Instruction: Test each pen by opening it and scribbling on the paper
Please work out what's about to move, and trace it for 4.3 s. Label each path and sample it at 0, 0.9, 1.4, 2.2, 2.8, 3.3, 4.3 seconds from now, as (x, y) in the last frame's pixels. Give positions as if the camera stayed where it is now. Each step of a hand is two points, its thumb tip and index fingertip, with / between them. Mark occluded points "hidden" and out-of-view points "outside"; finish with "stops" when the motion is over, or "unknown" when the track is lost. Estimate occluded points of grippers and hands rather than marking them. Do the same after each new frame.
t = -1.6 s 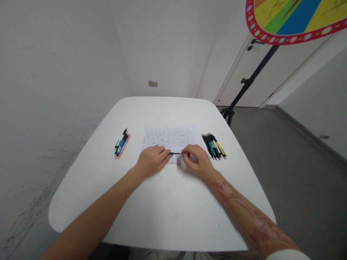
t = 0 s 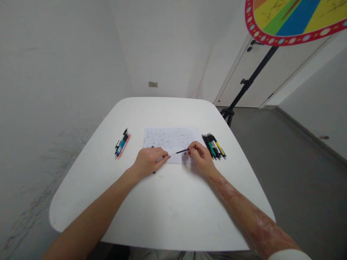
pen ink refill: (179, 152) (164, 152) (165, 153) (165, 153) (165, 153) (166, 151) (164, 148)
left hand: (169, 157)/(167, 158) (164, 161)/(160, 164) (166, 162)/(159, 164) (150, 143)/(147, 144) (166, 151)/(160, 153) (165, 153)/(162, 153) (161, 151)/(160, 150)
right hand: (190, 148)/(190, 154) (177, 154)/(175, 155) (176, 158)/(171, 157) (194, 141)/(191, 142) (175, 158)/(173, 155) (176, 157)/(176, 154) (178, 155)/(179, 155)

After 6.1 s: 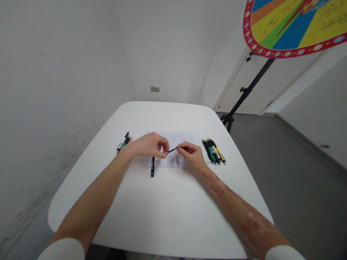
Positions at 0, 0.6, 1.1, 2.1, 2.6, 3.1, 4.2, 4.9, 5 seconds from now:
black pen barrel: (153, 165) (153, 165) (151, 162) (160, 159) (161, 158) (160, 157) (159, 155) (162, 156) (162, 157)
pen ink refill: (170, 151) (175, 149) (181, 143) (184, 142) (175, 150) hidden hidden hidden hidden
black pen's tip cone: (185, 157) (185, 157) (185, 157) (185, 157) hidden hidden (178, 150) (177, 152) (177, 153)
left hand: (163, 155)/(166, 155) (171, 153)/(168, 152) (155, 160)/(152, 159) (164, 157)/(163, 157) (165, 156)/(164, 156) (164, 156)/(164, 156) (163, 155)/(164, 154) (166, 156)/(167, 157) (167, 156)/(167, 157)
right hand: (176, 149)/(177, 148) (177, 148)/(178, 148) (183, 142)/(184, 143) (188, 139)/(189, 141) (174, 151)/(173, 149) (177, 148)/(176, 149) (178, 150)/(177, 150) (176, 151)/(177, 155) (177, 150)/(179, 157)

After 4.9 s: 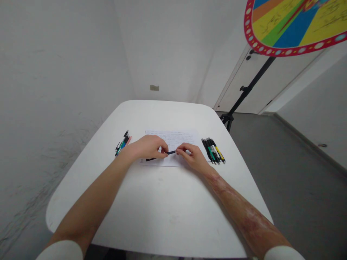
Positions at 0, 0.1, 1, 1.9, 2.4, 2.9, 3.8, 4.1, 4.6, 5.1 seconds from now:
black pen barrel: (162, 155) (162, 156) (165, 155) (174, 147) (169, 149) (195, 133) (198, 139) (198, 138) (198, 136) (186, 140)
left hand: (166, 155)/(166, 156) (166, 155)/(167, 156) (170, 156)/(170, 157) (170, 150)/(171, 149) (165, 152)/(163, 152) (162, 157)/(164, 155) stops
right hand: (176, 150)/(176, 154) (176, 150)/(178, 156) (178, 151)/(182, 158) (187, 142)/(189, 151) (176, 151)/(170, 147) (200, 123)/(195, 138) (208, 127)/(200, 143) (208, 127)/(200, 143) (207, 125)/(200, 140) (187, 129)/(181, 140)

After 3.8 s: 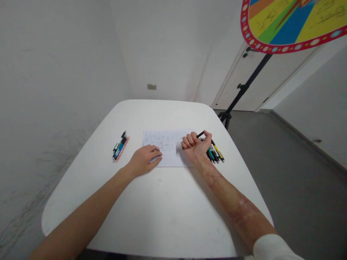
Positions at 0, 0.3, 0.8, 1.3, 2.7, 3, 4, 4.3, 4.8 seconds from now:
black pen barrel: (196, 138) (196, 138) (196, 136) (185, 140) (187, 149) stops
right hand: (207, 126)/(199, 142) (207, 126)/(199, 142) (205, 124)/(199, 140) (186, 129)/(179, 140) (178, 148)/(181, 151) stops

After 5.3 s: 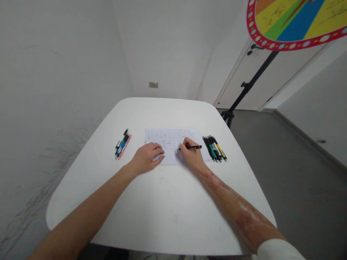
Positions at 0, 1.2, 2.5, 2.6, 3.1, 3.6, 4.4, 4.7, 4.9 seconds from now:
black pen barrel: (191, 147) (192, 148) (190, 137) (201, 138) (222, 144) (223, 148) stops
pink pen: (125, 147) (125, 147) (125, 147) (125, 147) (125, 147) (125, 147) (128, 143) (131, 144) (152, 146)
left hand: (163, 156)/(164, 155) (163, 156)/(164, 155) (165, 162)/(168, 156) (165, 162)/(167, 156) (165, 161)/(167, 156) (162, 158)/(162, 154) (130, 140)/(124, 146) (133, 144)/(129, 146) (149, 147)/(147, 148)
right hand: (182, 146)/(186, 150) (183, 145)/(187, 150) (186, 147)/(185, 129) (197, 143)/(195, 128) (218, 143)/(215, 135) (219, 142)/(218, 137) (222, 140)/(221, 138) (225, 138)/(223, 136) (219, 135)/(217, 136)

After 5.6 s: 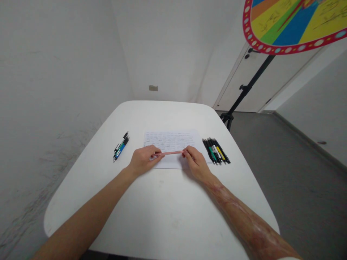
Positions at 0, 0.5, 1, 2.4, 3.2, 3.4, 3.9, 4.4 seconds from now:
right hand: (184, 152)/(184, 158) (183, 151)/(181, 154) (181, 152)/(178, 153) (180, 152)/(176, 153) (180, 153)/(176, 153) (180, 154)/(176, 153) (180, 154)/(176, 153) (184, 151)/(181, 152)

